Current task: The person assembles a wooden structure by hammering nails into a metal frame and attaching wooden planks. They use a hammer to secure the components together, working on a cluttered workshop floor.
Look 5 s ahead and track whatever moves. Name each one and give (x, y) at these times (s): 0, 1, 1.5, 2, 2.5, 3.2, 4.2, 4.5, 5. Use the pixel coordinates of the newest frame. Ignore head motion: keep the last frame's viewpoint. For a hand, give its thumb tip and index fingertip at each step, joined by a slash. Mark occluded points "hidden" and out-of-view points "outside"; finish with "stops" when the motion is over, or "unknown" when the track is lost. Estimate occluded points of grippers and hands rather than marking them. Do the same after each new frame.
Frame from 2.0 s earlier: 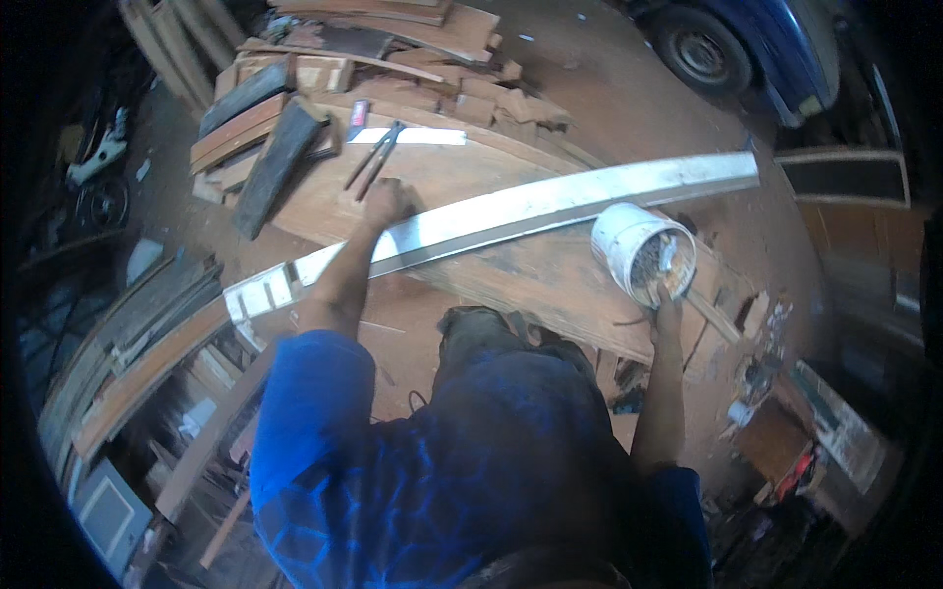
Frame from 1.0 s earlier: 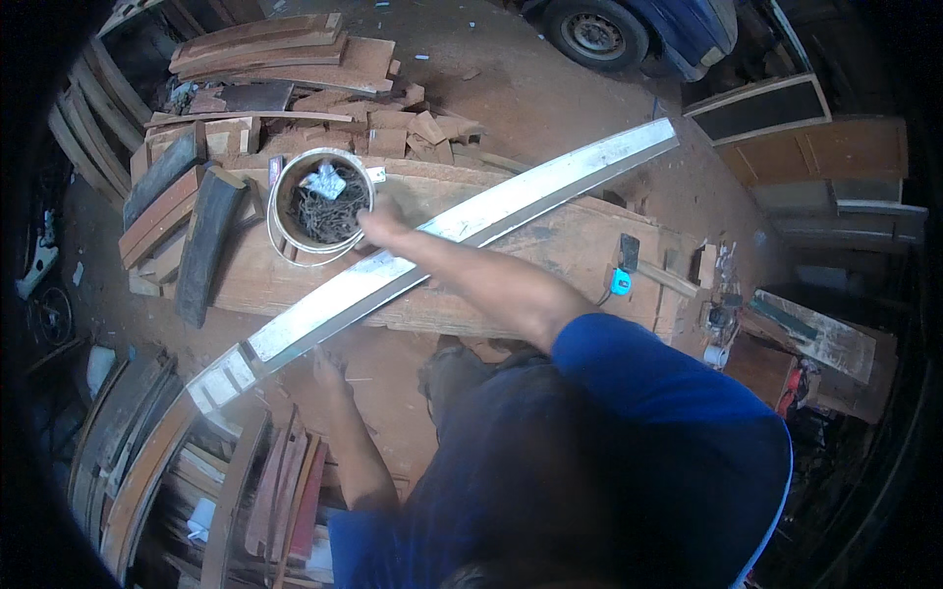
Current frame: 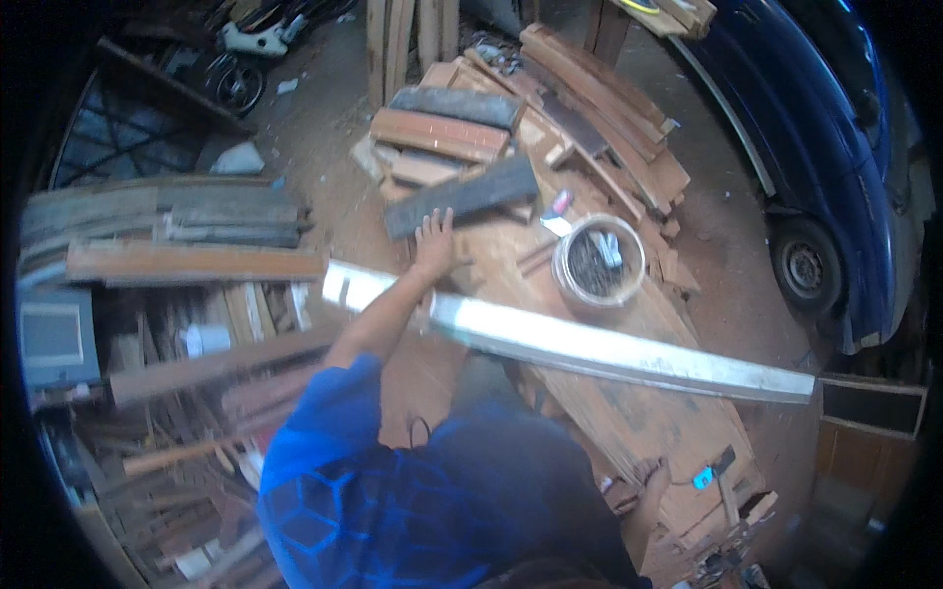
long white notched beam: (560, 342) (560, 342) (560, 342) (560, 342) (560, 342) (560, 342) (587, 353) (609, 358) (570, 418)
dark grey plank: (461, 196) (445, 102) (453, 92) stops
short tan plank with grey edge: (424, 169) (424, 169) (457, 177) (462, 183) (431, 129) (445, 116) stops
left hand: (473, 261)/(449, 212) (470, 126)/(468, 96) (405, 174)/(386, 176) (406, 191)/(409, 191) (371, 133)/(382, 143) (431, 112)/(444, 132) (440, 341)/(435, 305) (393, 333)/(394, 294) (464, 328)/(479, 288)
right hand: (665, 455)/(654, 452) (563, 382)/(558, 390) (543, 190)/(563, 193) (533, 200)/(568, 204) (489, 149)/(522, 156) (488, 137)/(518, 140) (702, 385)/(682, 382) (703, 419)/(687, 386) (658, 511)/(663, 483)

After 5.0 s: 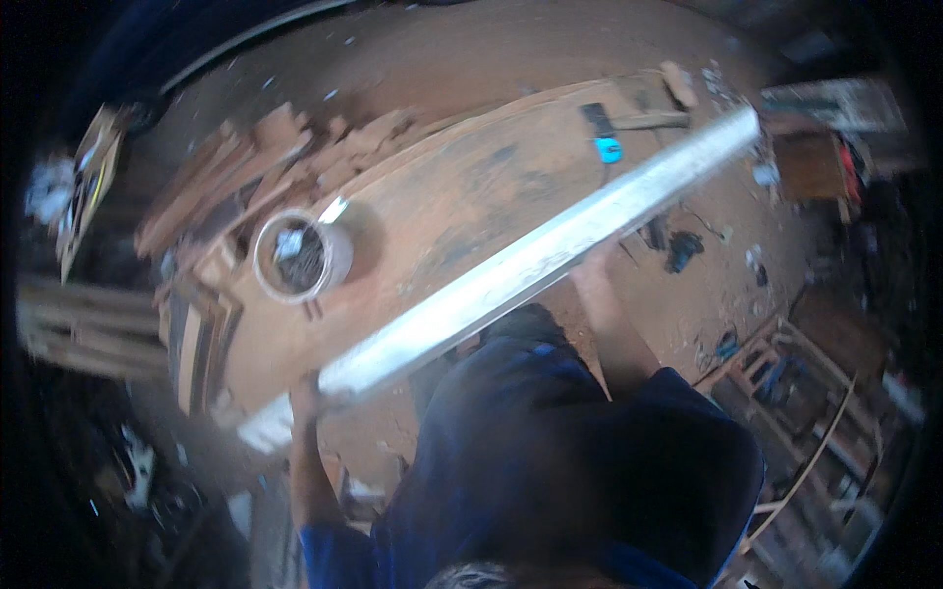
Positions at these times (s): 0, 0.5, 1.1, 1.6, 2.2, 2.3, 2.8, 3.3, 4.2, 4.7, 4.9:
long white notched beam: (494, 287) (427, 290) (385, 316) (608, 200) stops
short tan plank with grey edge: (193, 358) (193, 358) (193, 358) (194, 351) (239, 356) (281, 353) (577, 199) (638, 179) (700, 156) (694, 161) (685, 166)
left hand: (347, 396)/(319, 369) (362, 349)/(336, 337) (305, 363)/(296, 363) (213, 349)/(177, 333) (248, 383)/(208, 344) (293, 391)/(247, 338) (569, 245)/(536, 180) (560, 211)/(561, 222) (666, 177)/(637, 174) (665, 177)/(631, 173) (633, 156)/(611, 161)
right hand: (617, 226)/(588, 209) (579, 212)/(560, 219) (574, 236)/(572, 248) (509, 292)/(515, 299) (382, 328)/(393, 309) (364, 331)/(380, 287) (607, 194)/(605, 171) (693, 159)/(687, 155) (736, 143)/(736, 143) stops

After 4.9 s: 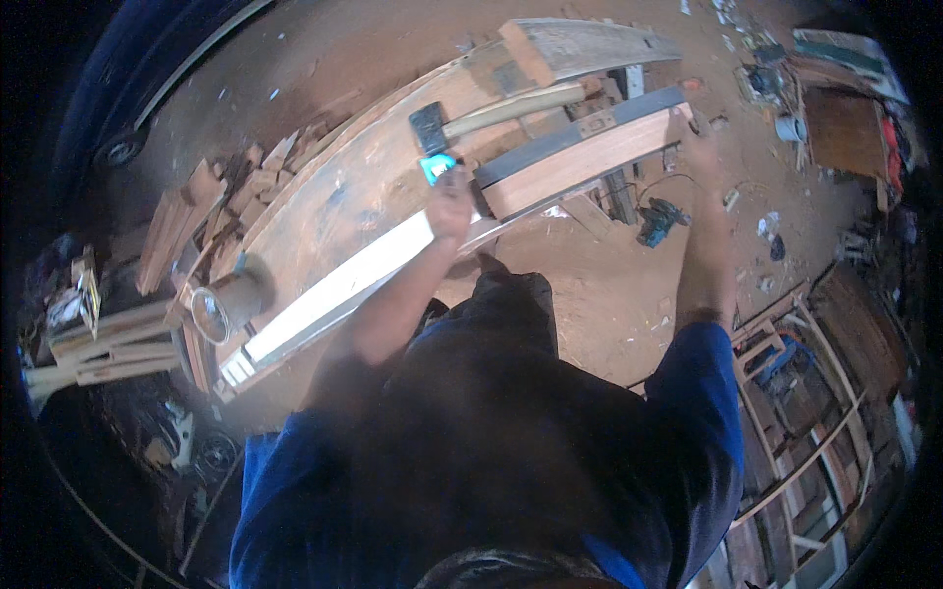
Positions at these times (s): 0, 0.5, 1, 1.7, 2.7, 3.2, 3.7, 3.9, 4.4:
turquoise tape measure: (438, 168) (418, 165) (436, 230) (427, 219) (417, 235) (408, 239) (319, 297) (319, 283) (321, 249)
wooden-handled hatchet hammer: (483, 118) (483, 118) (483, 118) (483, 118) (483, 118) (483, 118) (483, 118) (468, 119) (477, 225)
left hand: (464, 172)/(448, 176) (442, 166)/(405, 164) (460, 229)/(455, 208) (439, 223)/(442, 213) (429, 233)/(431, 230) (421, 237)/(424, 228) (328, 289)/(326, 290) (327, 275)/(312, 265) (389, 194)/(381, 181)
right hand: (677, 114)/(685, 111) (613, 207)/(623, 200) (463, 225)/(455, 209) (692, 116)/(695, 107) (690, 114)/(692, 106) (708, 114)/(711, 108) (473, 117)/(476, 94) (467, 127)/(461, 108) (479, 254)/(493, 230)

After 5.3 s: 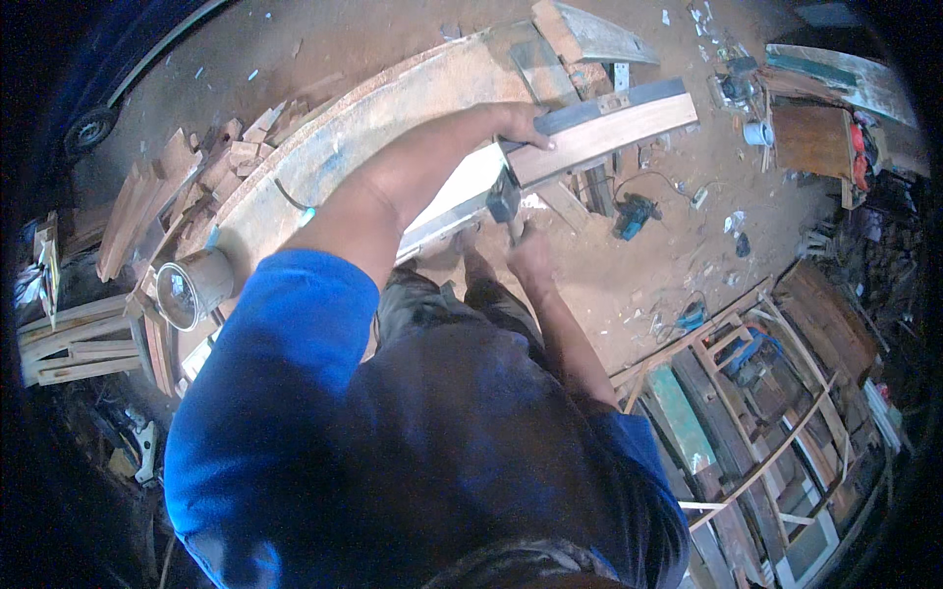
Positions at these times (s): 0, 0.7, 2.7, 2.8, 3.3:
short tan plank with grey edge: (601, 130) (422, 201) (401, 221) stops
wooden-handled hatchet hammer: (508, 206) (575, 286) (364, 277) (365, 273) hidden
left hand: (550, 153)/(543, 110) (378, 268)/(351, 200) (405, 257)/(381, 194) (405, 251)/(379, 192) (397, 256)/(374, 199)
right hand: (504, 244)/(518, 235) (574, 311)/(585, 316) (362, 342)/(374, 330) (362, 339)/(374, 325) (379, 344)/(391, 330)

